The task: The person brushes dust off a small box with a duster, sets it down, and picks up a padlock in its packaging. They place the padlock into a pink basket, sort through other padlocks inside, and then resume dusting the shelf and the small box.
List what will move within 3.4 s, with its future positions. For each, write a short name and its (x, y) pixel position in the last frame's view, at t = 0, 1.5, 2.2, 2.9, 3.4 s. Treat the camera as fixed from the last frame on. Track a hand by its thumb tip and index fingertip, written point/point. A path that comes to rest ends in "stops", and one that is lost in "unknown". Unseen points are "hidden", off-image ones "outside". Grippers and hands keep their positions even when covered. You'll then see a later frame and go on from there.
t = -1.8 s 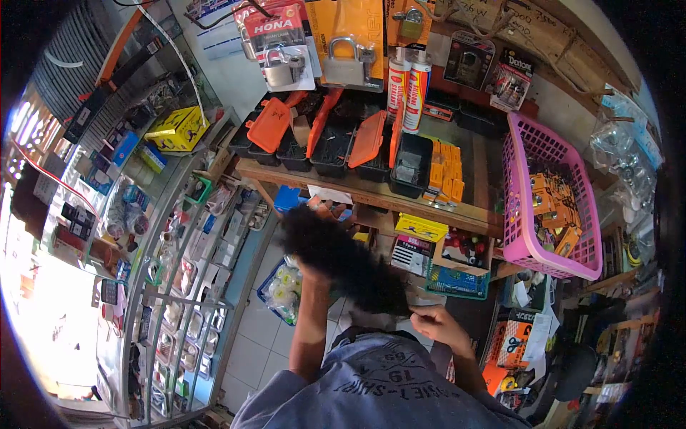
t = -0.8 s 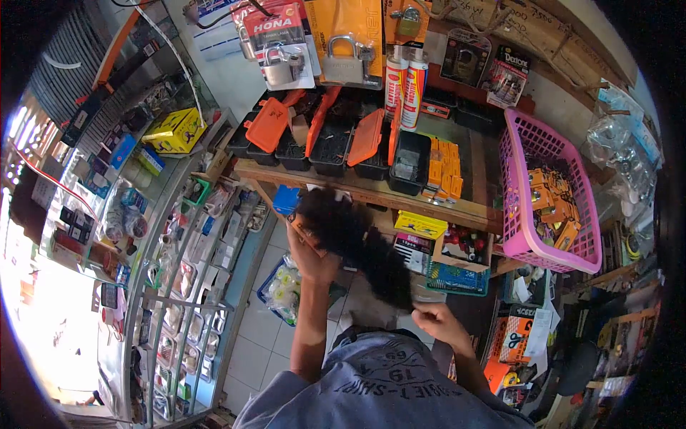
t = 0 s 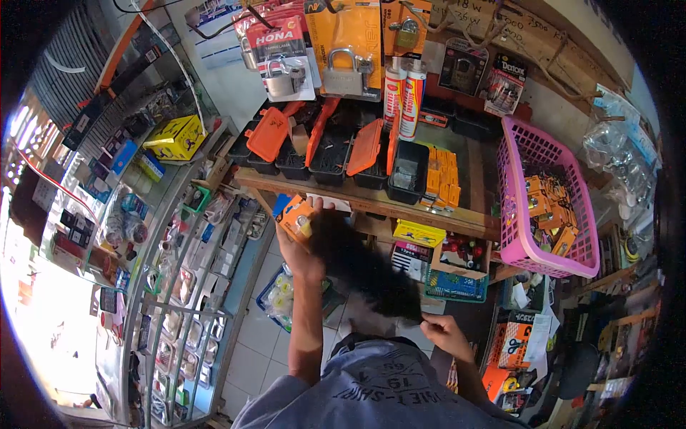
black feather duster: (364, 268) (347, 259) (364, 244) (353, 246) (327, 264)
small brass padlock in orange pack: (298, 220) hidden (316, 235) (304, 242) hidden
left hand: (280, 220)/(310, 198) (309, 220)/(325, 199) (301, 219)/(327, 201) (291, 223)/(314, 204) (274, 223)/(298, 207)
right hand: (419, 328)/(417, 318) (403, 321)/(401, 311) (417, 316)/(415, 306) (408, 321)/(405, 310) (391, 329)/(392, 315)

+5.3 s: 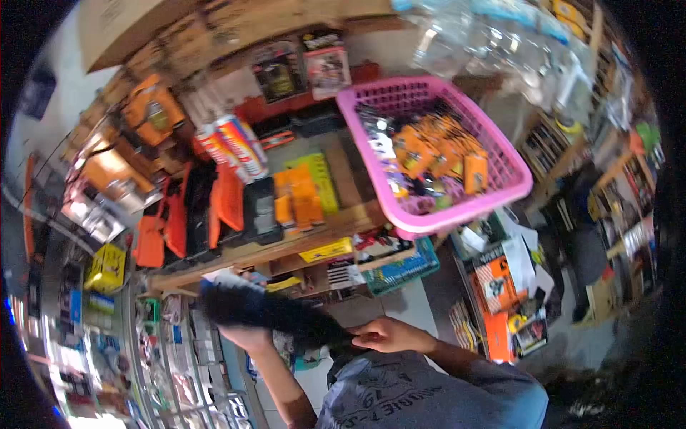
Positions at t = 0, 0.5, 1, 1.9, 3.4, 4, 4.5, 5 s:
black feather duster: (281, 314) (284, 323) (306, 207) (332, 167) stops
small brass padlock in orange pack: (236, 283) (252, 286) (263, 301) (249, 286) (152, 112) (155, 118) stops
left hand: (216, 299)/(223, 274) (222, 308)/(232, 278) (234, 303)/(246, 279) (253, 285)/(239, 266) (110, 245)/(119, 180) (122, 265)/(131, 187) (150, 295)/(138, 269) (177, 297)/(162, 275)
right hand: (355, 341)/(351, 333) (360, 342)/(352, 330) (359, 284)/(357, 264) (270, 326)/(259, 290) (165, 128)/(167, 130) (407, 344)/(363, 306) (482, 164)/(477, 148) (430, 203)/(409, 165)

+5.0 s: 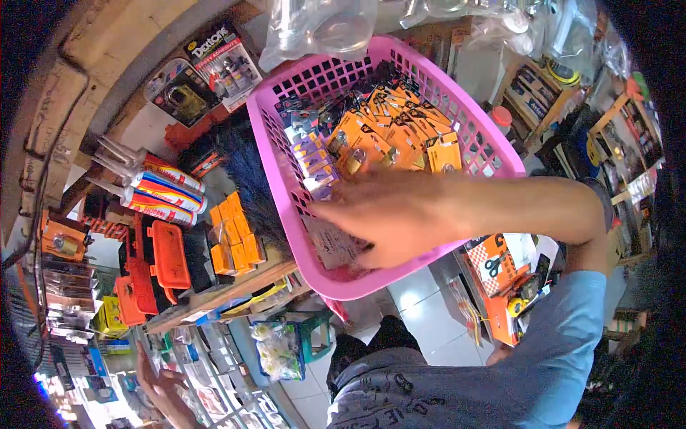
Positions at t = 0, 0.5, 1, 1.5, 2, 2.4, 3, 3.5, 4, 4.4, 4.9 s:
black feather duster: (252, 188) (252, 188) (252, 188) (252, 188) (252, 188) (266, 193) (244, 332) (266, 343) (276, 350) (273, 338) (272, 325)
silver padlock in orange pack: (332, 242) (327, 228) (327, 221) (353, 314) (274, 387) (214, 353) (211, 363) (234, 378) (206, 349) (234, 378) (246, 372)
left hand: (150, 379)/(137, 354) (164, 396)/(153, 363) (171, 405)/(163, 374) (253, 394)/(264, 359) (254, 399)/(282, 383) (188, 362)/(201, 342) (186, 363)/(194, 340) (202, 371)/(205, 357) (201, 375)/(201, 353) (195, 377)/(210, 356) (199, 374)/(213, 353)
right hand: (365, 251)/(332, 198) (342, 247)/(309, 200) (349, 249)/(306, 188) (400, 397)/(264, 206) (286, 394)/(240, 340) (306, 275)/(316, 241) (339, 356)/(326, 344) (360, 337)/(345, 328) (373, 346)/(358, 339) (377, 338)/(365, 330) (380, 332)/(363, 324)

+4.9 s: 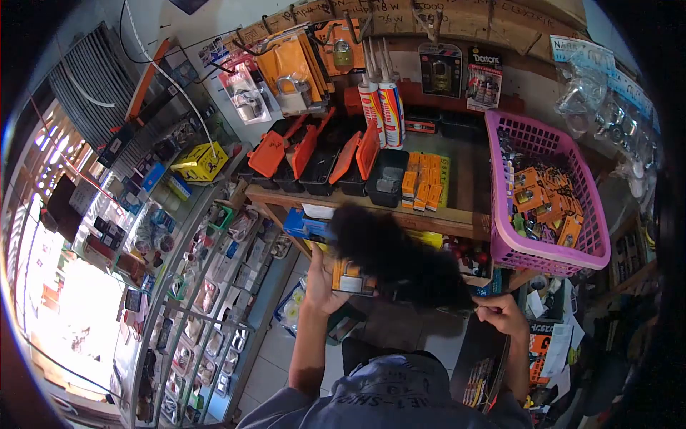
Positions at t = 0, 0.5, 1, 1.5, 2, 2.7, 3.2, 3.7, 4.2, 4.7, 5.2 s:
black feather duster: (401, 257) (410, 259) (394, 271) (379, 252) (375, 248) (358, 256) (356, 276) (366, 256) (361, 266) (363, 265) (365, 263)
silver padlock in orange pack: (352, 273) (357, 269) (333, 232) (332, 236) (328, 236) (333, 224) (337, 216) (323, 245) hidden hidden hidden
left hand: (311, 241)/(351, 234) (319, 237)/(359, 232) (317, 231)/(343, 215) (314, 229)/(339, 210) (311, 233)/(329, 213) (319, 235)/(345, 218) (320, 233)/(338, 216) (311, 237)/(333, 218) (312, 236)/(331, 216) (315, 235)/(334, 216) (317, 233)/(338, 215)
right hand: (476, 315)/(469, 301) (489, 315)/(481, 302) (472, 324)/(465, 313) (441, 320)/(436, 303) (428, 329)/(423, 312) (416, 333)/(411, 319) (413, 344)/(411, 326) (419, 336)/(414, 318) (426, 335)/(422, 320) stops

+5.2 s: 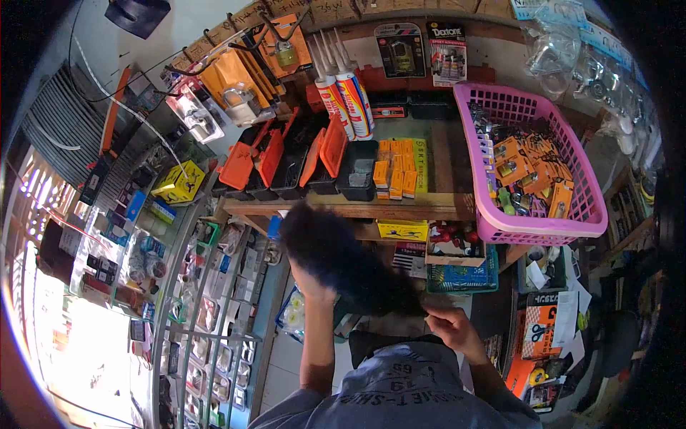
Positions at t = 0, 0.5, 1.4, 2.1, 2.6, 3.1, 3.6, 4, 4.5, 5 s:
black feather duster: (348, 263) (366, 264) (363, 273) (369, 261) (373, 244) (375, 240) (362, 258) (369, 252) (359, 271) (353, 285)
silver padlock in orange pack: hidden (300, 242) (299, 237) (303, 245) (337, 264) (319, 246) (325, 263) (320, 251) (314, 236) (325, 246)
left hand: (291, 241)/(310, 219) (298, 246)/(308, 230) (295, 250)/(305, 231) (290, 246)/(308, 224) (312, 249)/(332, 238) (295, 242)/(315, 224) (304, 241)/(324, 222) (323, 240)/(340, 227) (299, 247)/(321, 226) (291, 252)/(310, 230)
right hand: (426, 325)/(420, 310) (438, 324)/(432, 312) (443, 329)/(434, 318) (446, 322)/(439, 307) (442, 316)/(436, 300) (442, 316)/(435, 297) (442, 321)/(434, 308) (443, 321)/(439, 301) (428, 327)/(423, 312) (427, 329)/(422, 316)

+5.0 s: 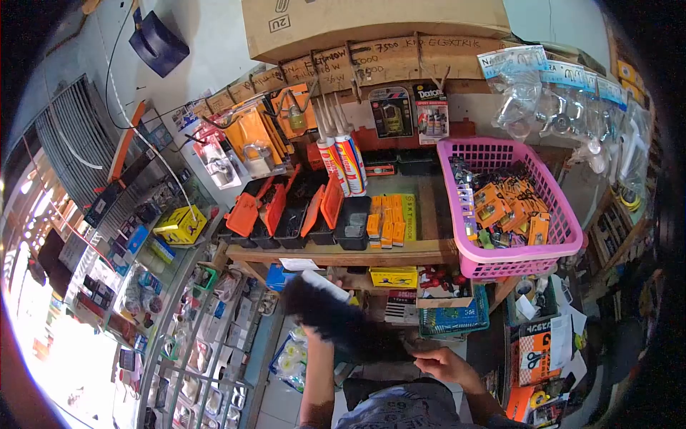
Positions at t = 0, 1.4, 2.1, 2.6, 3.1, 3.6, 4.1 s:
black feather duster: (348, 325) (365, 297) (372, 291) (369, 299) (368, 306) (358, 326) (357, 327)
left hand: (292, 293)/(310, 274) (295, 287)/(318, 269) (297, 283)/(320, 265) (298, 282)/(325, 261) (301, 282)/(325, 264) (291, 286)/(319, 265) (290, 288)/(319, 266)
right hand: (420, 362)/(414, 351) (427, 361)/(421, 348) (434, 355)/(429, 343) (437, 356)/(432, 345) stops

